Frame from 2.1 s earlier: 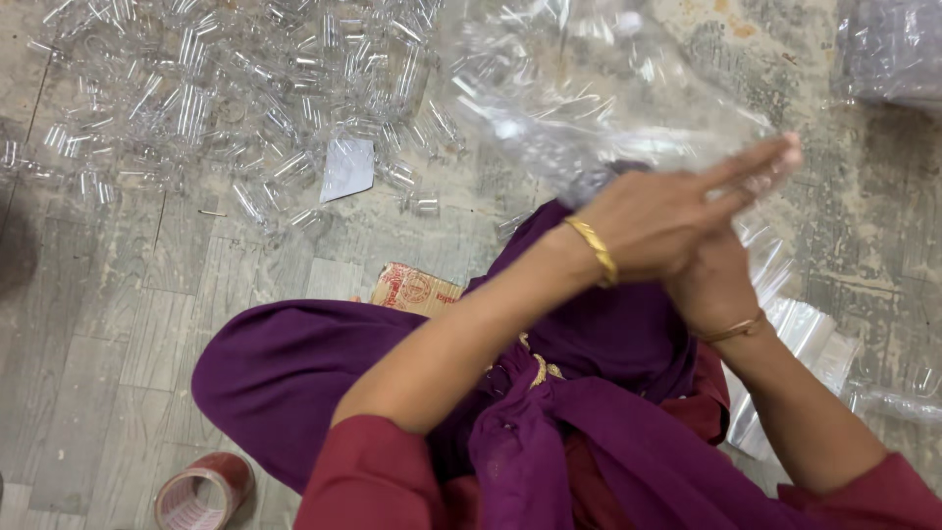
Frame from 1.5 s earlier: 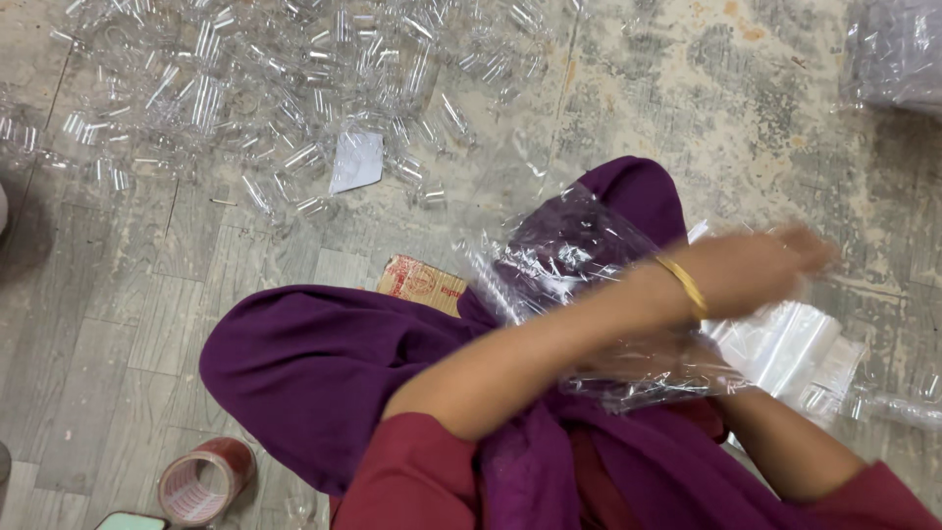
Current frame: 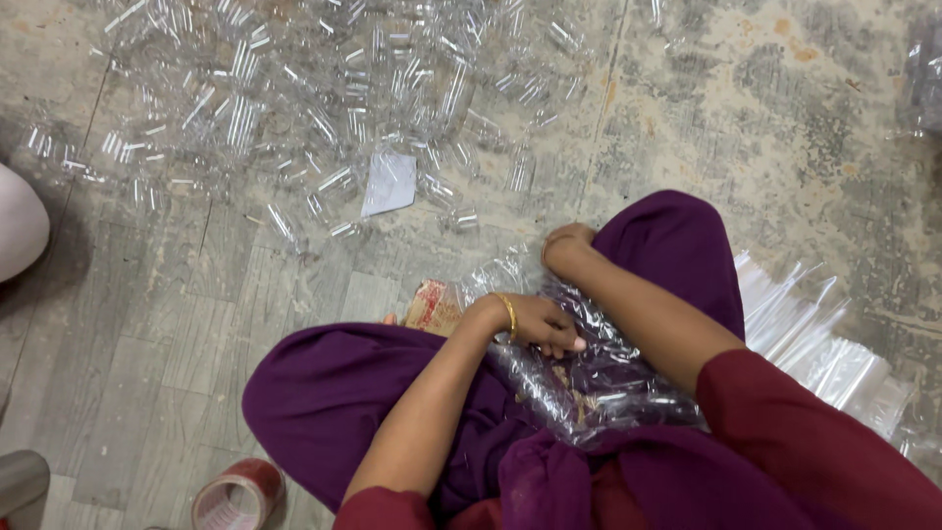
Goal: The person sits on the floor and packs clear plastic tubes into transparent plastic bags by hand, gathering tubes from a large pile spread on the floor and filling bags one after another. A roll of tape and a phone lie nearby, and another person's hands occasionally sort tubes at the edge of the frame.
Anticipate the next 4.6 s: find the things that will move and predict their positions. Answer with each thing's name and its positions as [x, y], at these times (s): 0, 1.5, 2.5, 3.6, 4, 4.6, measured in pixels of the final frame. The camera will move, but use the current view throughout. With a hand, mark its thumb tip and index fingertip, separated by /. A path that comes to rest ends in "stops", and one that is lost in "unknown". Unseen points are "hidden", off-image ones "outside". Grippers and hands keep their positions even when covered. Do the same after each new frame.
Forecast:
transparent plastic bag: [567, 361] [554, 322] stops
stack of clear plastic tubes: [530, 383] [511, 317] stops
stack of clear plastic tubes: hidden hidden [354, 192] [467, 219] [459, 207] [477, 204]
left hand: [583, 346]/[568, 355] [444, 121]/[423, 78] [368, 182]/[359, 180] [468, 238]/[450, 205] [465, 231]/[438, 203] [474, 233]/[454, 198]
right hand: [562, 268]/[559, 253] [497, 84]/[513, 36] [545, 199]/[557, 161] [495, 195]/[492, 184] [550, 168]/[562, 137] [512, 168]/[506, 176]

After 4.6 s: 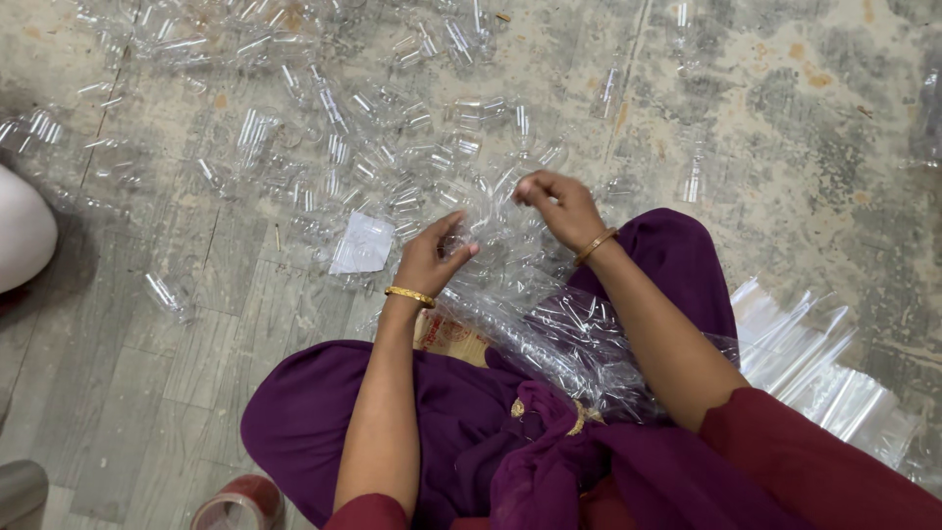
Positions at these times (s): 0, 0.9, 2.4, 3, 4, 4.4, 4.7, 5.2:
stack of clear plastic tubes: [483, 221] [446, 203] [488, 224] [503, 240] [446, 217] [463, 229] [478, 237] [429, 199]
left hand: [479, 250]/[460, 214] [461, 229]/[437, 198] [464, 260]/[451, 225] [473, 274]/[477, 228] [419, 261]/[414, 216] [435, 264]/[438, 219] [448, 273]/[457, 225] [423, 246]/[404, 200]
right hand: [519, 187]/[513, 194] [577, 160]/[571, 146] [545, 215]/[538, 177] [550, 162]/[542, 153] [528, 212]/[529, 166] [518, 204]/[498, 165] [517, 194]/[477, 166] [446, 162]/[447, 139]

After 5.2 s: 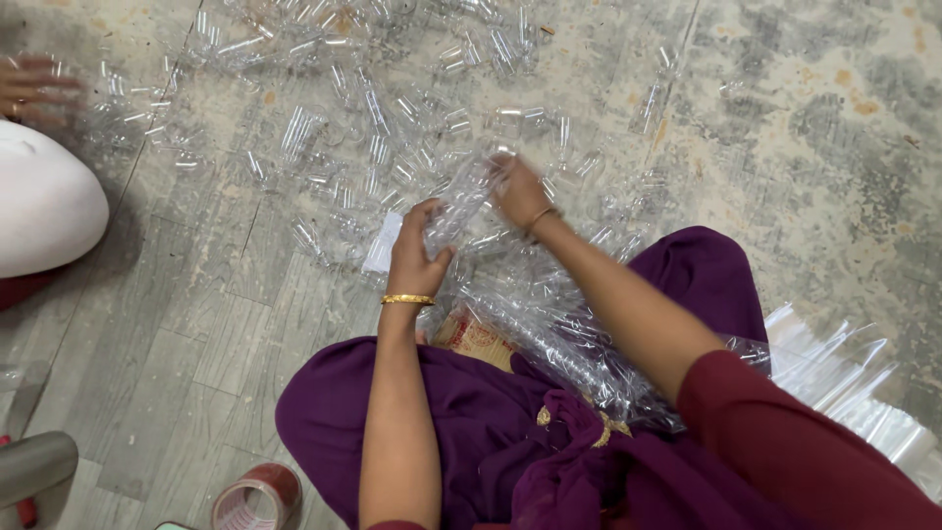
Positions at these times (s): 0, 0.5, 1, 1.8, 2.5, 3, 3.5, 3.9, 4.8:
stack of clear plastic tubes: [461, 203] [446, 197] [522, 233] [465, 187] [476, 186] [488, 189] [508, 170] [513, 168] [537, 179]
left hand: [452, 249]/[437, 203] [420, 248]/[414, 202] [462, 269]/[469, 223] [468, 242]/[443, 201] [465, 243]/[444, 199] [441, 254]/[441, 211] [490, 249]/[468, 203] [498, 250]/[478, 206] [502, 262]/[486, 214]
right hand: [480, 168]/[482, 146] [543, 167]/[558, 140] [575, 210]/[565, 179] [526, 242]/[527, 213] [525, 222]/[532, 183] [599, 141]/[622, 107] [559, 192]/[570, 162] [498, 277]/[497, 229] [543, 226]/[555, 185]

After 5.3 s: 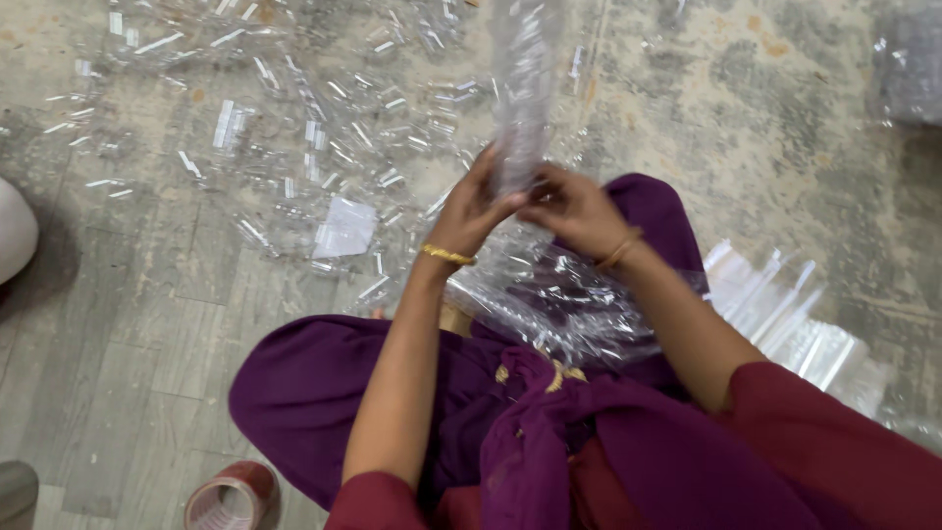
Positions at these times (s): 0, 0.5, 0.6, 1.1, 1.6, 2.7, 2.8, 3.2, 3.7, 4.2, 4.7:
transparent plastic bag: [567, 302] [577, 307] [573, 299] [585, 303] [611, 315] [571, 346] [562, 352] [530, 323] stops
stack of clear plastic tubes: [523, 96] [798, 235] [793, 239] [723, 283] [595, 309] [505, 320] stops
stack of clear plastic tubes: hidden hidden hidden hidden hidden hidden hidden hidden [438, 216] [486, 240] [457, 209]
left hand: [522, 198]/[501, 138] [660, 280]/[669, 276] [646, 256]/[651, 260] [675, 242]/[731, 195] [783, 328]/[804, 294] [594, 366]/[595, 358] [562, 322]/[566, 312] [379, 279]/[352, 260] [449, 235]/[425, 197] [492, 262]/[477, 226] [464, 233]/[437, 208]
right hand: [525, 215]/[521, 173] [799, 304]/[826, 263] [794, 320]/[818, 280] [779, 350]/[794, 311] [723, 358]/[743, 293] [542, 249]/[519, 237] [517, 263]/[500, 246] [498, 206]/[487, 188] [509, 218]/[500, 210] [504, 217]/[493, 215] [516, 151]/[512, 133]

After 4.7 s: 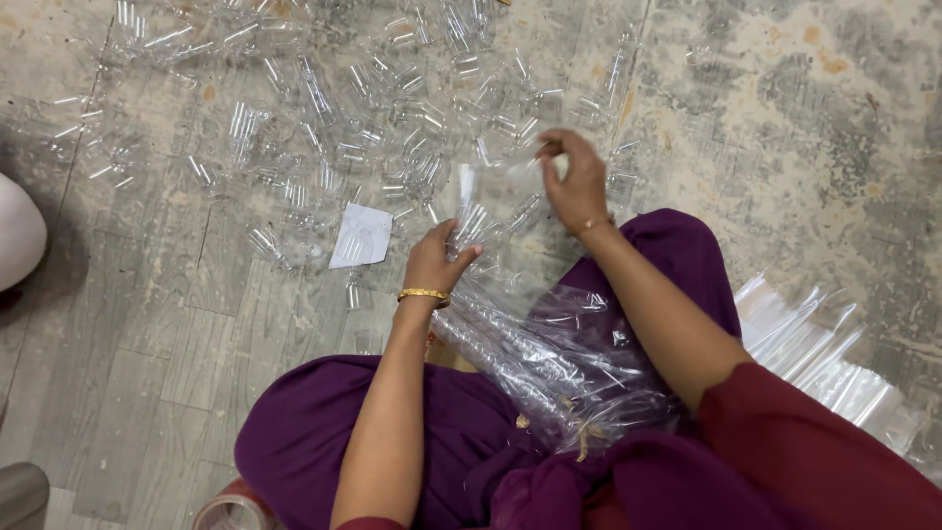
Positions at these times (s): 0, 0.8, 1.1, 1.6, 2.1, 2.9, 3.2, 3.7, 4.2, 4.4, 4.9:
stack of clear plastic tubes: [474, 221] [469, 196] [468, 204] [468, 212] [444, 202] [427, 180] [448, 188] [513, 157] [476, 132] [481, 134] [497, 139]
left hand: [480, 247]/[453, 218] [482, 230]/[461, 213] [474, 237]/[448, 212] [466, 243]/[442, 218] [427, 245]/[410, 207] [421, 234]/[400, 196] [426, 241]/[416, 199] [481, 258]/[464, 206] [477, 231]/[443, 196] [479, 236]/[441, 200] [482, 243]/[450, 206]
right hand: [541, 165]/[537, 146] [526, 194]/[514, 167] [541, 178]/[529, 159] [531, 147]/[541, 125] [496, 176]/[495, 156] [444, 234]/[463, 152] [532, 134]/[534, 136] [536, 131]/[611, 76] [499, 236]/[502, 189] [477, 267]/[474, 222] [483, 252]/[488, 204]

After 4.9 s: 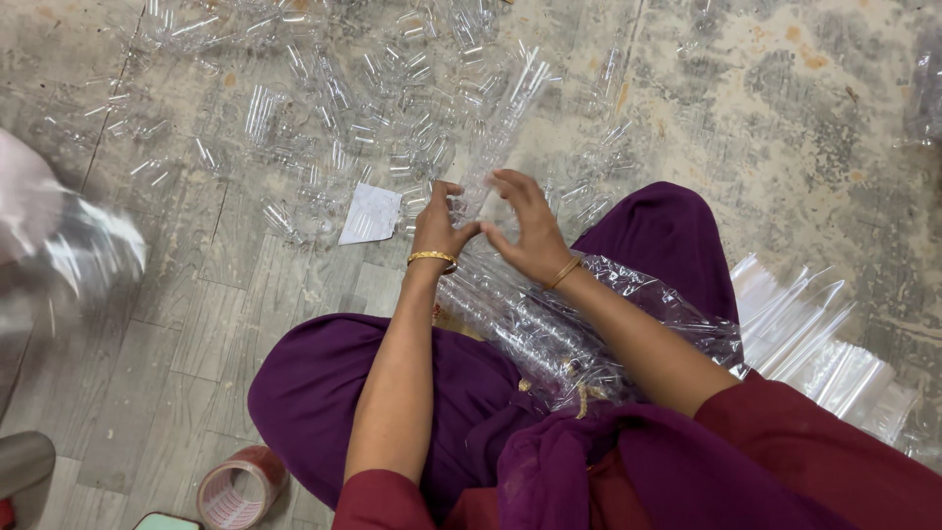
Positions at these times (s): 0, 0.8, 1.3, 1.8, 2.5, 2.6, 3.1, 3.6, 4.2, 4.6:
transparent plastic bag: [574, 327] [574, 327] [608, 295] [587, 272] [607, 307] [606, 309] [584, 329] [555, 323] stops
stack of clear plastic tubes: [500, 132] [565, 111] [856, 214] [792, 338] [604, 293] [565, 281] [532, 300] stops
clear plastic tube: hidden hidden hidden hidden hidden hidden hidden [532, 207] [484, 198] [473, 190]
left hand: [485, 227]/[455, 191] [567, 214]/[543, 156] [614, 210]/[632, 191] [677, 272]/[688, 256] [786, 357]/[803, 312] [797, 389]/[825, 341] [573, 300]/[558, 291] [539, 229]/[539, 210] [491, 211]/[476, 168] [494, 198]/[466, 175]
right hand: [487, 228]/[492, 181] [574, 230]/[583, 163] [815, 318]/[849, 275] [868, 411]/[883, 367] [725, 364]/[714, 326] [696, 325]/[653, 295] [772, 258]/[778, 240] [562, 212]/[578, 178] [588, 161]/[584, 153] [540, 149]/[537, 124]

